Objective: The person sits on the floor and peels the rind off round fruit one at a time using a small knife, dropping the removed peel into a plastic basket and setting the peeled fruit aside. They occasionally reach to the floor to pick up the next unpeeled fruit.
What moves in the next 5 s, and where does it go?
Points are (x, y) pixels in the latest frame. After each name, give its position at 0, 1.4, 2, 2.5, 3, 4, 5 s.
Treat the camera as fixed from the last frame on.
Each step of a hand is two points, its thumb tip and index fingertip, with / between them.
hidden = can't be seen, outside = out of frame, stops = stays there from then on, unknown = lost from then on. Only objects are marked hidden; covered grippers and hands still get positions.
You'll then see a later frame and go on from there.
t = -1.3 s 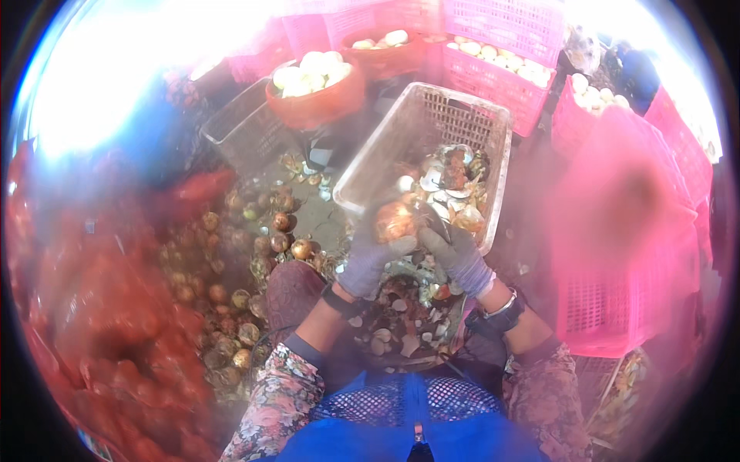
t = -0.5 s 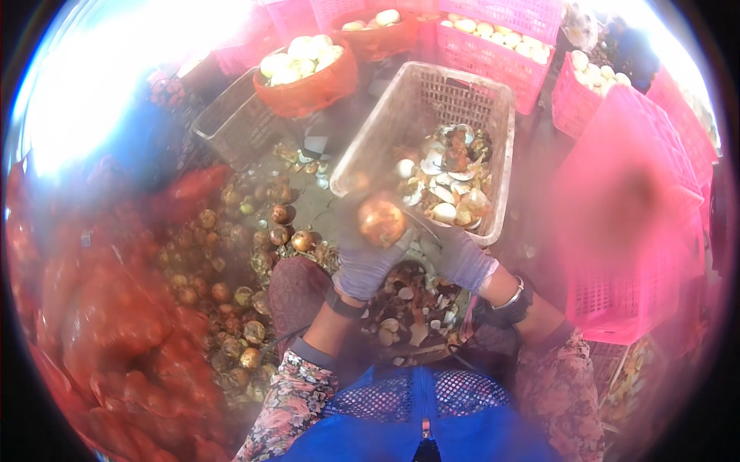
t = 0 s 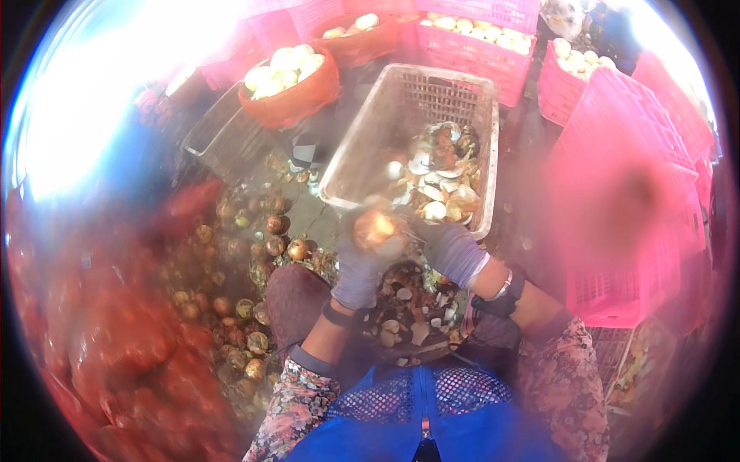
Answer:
brown onion, white inside: (377, 231) (397, 231) (367, 219) (389, 223) (381, 228) (391, 246) (395, 224)
small knife: (414, 236) (467, 192) (480, 171) (424, 224) (415, 234) (430, 215) (424, 217)
left hand: (396, 237)/(375, 210) (388, 216)/(410, 212) (333, 220)/(378, 194) (413, 239)/(378, 198) (409, 239)/(376, 205) (382, 255)/(396, 223) (408, 239)/(390, 208)
right hand: (429, 245)/(402, 202) (440, 209)/(434, 224) (469, 169)/(444, 185) (419, 232)/(410, 199) (417, 239)/(401, 197) (415, 235)/(404, 224) (427, 230)/(423, 195)

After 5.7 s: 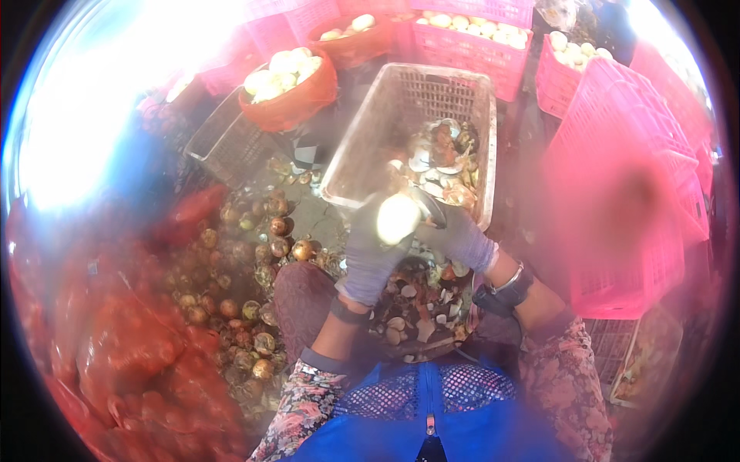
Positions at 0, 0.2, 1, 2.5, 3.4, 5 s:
brown onion, white inside: (398, 218) (394, 224) (406, 233) (399, 227) (398, 223) (382, 216)
small knife: (429, 208) (427, 224) (422, 219) (421, 210) (459, 189) (409, 229)
left hand: (407, 232)/(383, 200) (415, 236)/(390, 199) (417, 244)/(396, 212) (418, 236)/(387, 204) (421, 241)/(389, 203) (405, 232)/(375, 209)
right hand: (418, 233)/(414, 206) (415, 229)/(411, 195) (428, 231)/(409, 201) (416, 229)/(409, 204) (438, 194)/(431, 210) (405, 232)/(400, 198)

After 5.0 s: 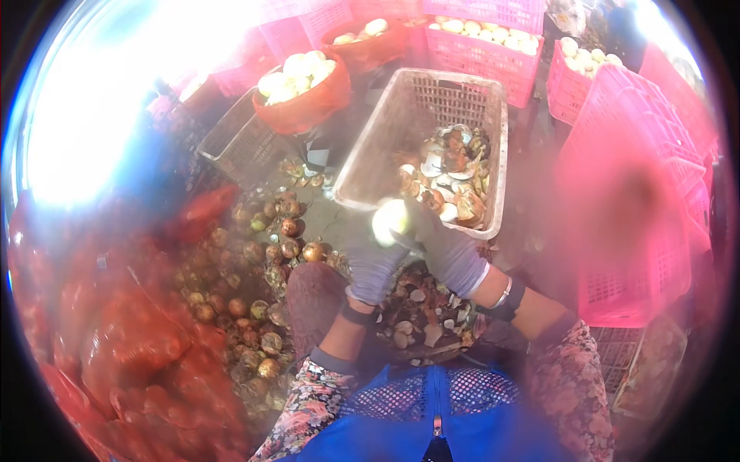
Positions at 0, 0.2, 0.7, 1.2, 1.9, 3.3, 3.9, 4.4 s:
brown onion, white inside: (392, 222) (395, 227) (385, 214) (385, 209) (368, 215) hidden hidden hidden
large yellow-brown onion: hidden hidden hidden hidden hidden hidden (313, 234) (435, 199)
small knife: (419, 234) (428, 224) (450, 199) (432, 205) (458, 189) hidden hidden hidden
left hand: (414, 238)/(386, 215) (416, 240)/(388, 217) (395, 234)/(387, 210) (378, 221)/(392, 200) (352, 210)/(371, 204) (319, 288)/(307, 285) (323, 247)/(311, 222) (432, 223)/(406, 173)
right hand: (414, 237)/(410, 204) (415, 235)/(408, 200) (435, 222)/(423, 226) (437, 202)/(425, 205) (453, 205)/(455, 180) (430, 224)/(423, 210) (421, 221)/(417, 183) (476, 178)/(438, 192)

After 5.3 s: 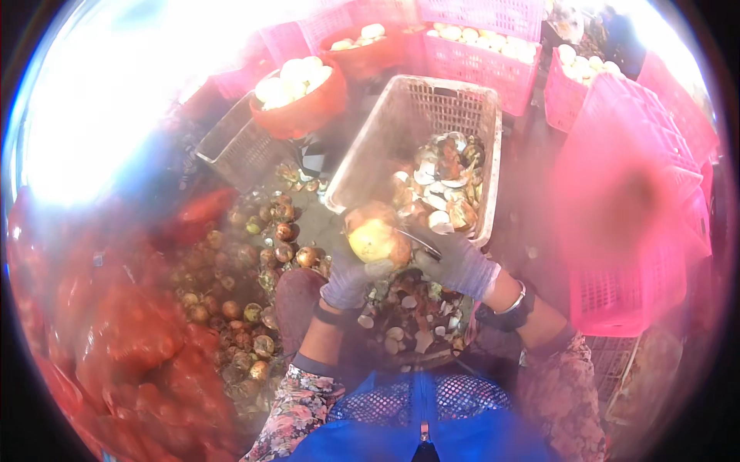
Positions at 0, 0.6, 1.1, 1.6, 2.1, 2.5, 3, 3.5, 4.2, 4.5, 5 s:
large yellow-brown onion: (377, 236) (378, 243) (385, 245) (375, 243) (383, 250) (385, 257) (375, 265) (405, 242) (380, 234) (386, 230) (383, 239)
small knife: (420, 243) (415, 249) (417, 245) (410, 249) (411, 252) (421, 243) (435, 229) (457, 203) (421, 214) (426, 227) (421, 246)
left hand: (391, 261)/(378, 212) (406, 277)/(363, 212) (403, 269)/(387, 225) (393, 259)/(357, 213) (368, 252)/(383, 225) (343, 254)/(374, 232) (371, 253)/(388, 229) (395, 240)/(413, 220) (363, 239)/(389, 214) (410, 252)/(376, 209) (411, 265)/(375, 218)
right hand: (422, 254)/(406, 224) (417, 258)/(400, 223) (424, 254)/(400, 225) (412, 254)/(395, 225) (416, 244)/(399, 217) (424, 244)/(399, 213) (424, 269)/(406, 251) (429, 217)/(424, 212) (419, 226)/(398, 234) (417, 239)/(411, 221) (420, 251)/(404, 208)

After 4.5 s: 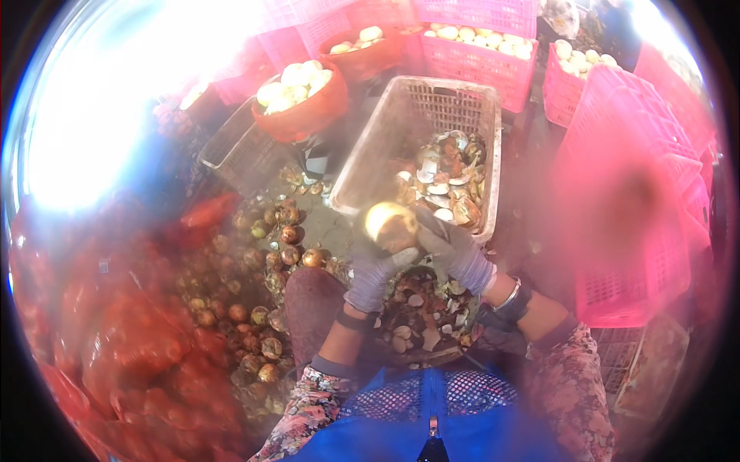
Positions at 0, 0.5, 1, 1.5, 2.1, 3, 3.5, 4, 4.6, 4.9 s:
large yellow-brown onion: (391, 228) (388, 236) (391, 244) (388, 251) (390, 258) (402, 239) (405, 246) stops
small knife: (430, 223) (425, 242) (418, 244) (428, 234) (444, 219) (434, 215) (440, 216) (423, 245) (429, 234) (432, 228)
left hand: (415, 248)/(380, 207) (417, 261)/(380, 216) (419, 264)/(382, 220) (393, 258)/(381, 231) (362, 270)/(391, 224) (413, 256)/(391, 223) (423, 255)/(398, 226) (415, 255)/(389, 224) (414, 258)/(392, 227) (416, 260)/(393, 230)
right hand: (421, 235)/(415, 218) (425, 247)/(408, 205) (410, 249)/(396, 221) (404, 242)/(390, 213) (426, 248)/(412, 241) (435, 229)/(430, 211) (440, 255)/(427, 234) (428, 248)/(416, 211) (418, 238)/(406, 218) (418, 233)/(405, 216)

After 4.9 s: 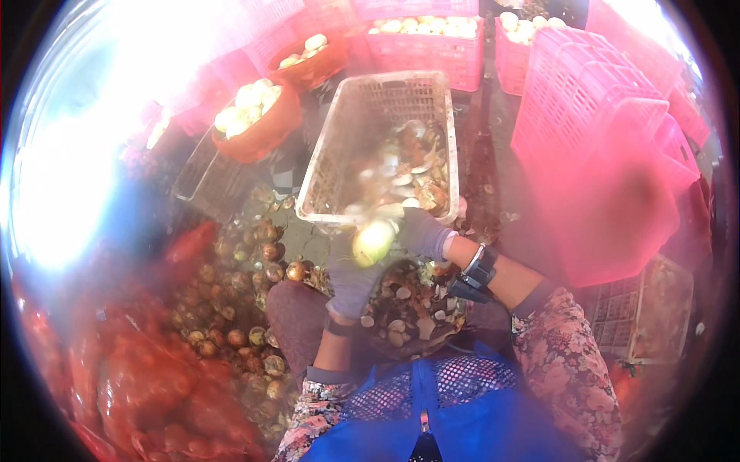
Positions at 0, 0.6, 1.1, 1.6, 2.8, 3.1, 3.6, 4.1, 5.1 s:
large yellow-brown onion: (373, 241) (364, 238) (361, 226) (364, 240) (361, 239) (374, 243) (376, 237) (353, 235) (357, 239)
small knife: (397, 220) (400, 207) (419, 194) (405, 211) (381, 247) (390, 213) (383, 231) (380, 226) (376, 219)
left hand: (388, 253)/(360, 229) (383, 252)/(350, 223) (376, 247)/(348, 222) (383, 252)/(351, 222) (378, 244)/(345, 225) (383, 250)/(359, 225) (377, 247)/(357, 225) (370, 242)/(343, 226) (373, 243)/(346, 230)
right hand: (386, 228)/(370, 213) (385, 232)/(388, 230) (405, 208)/(404, 206) (390, 230)/(388, 207) (387, 239)/(364, 215) (404, 221)/(379, 202) (387, 237)/(369, 205) (367, 246)/(361, 207) (376, 235)/(356, 214)

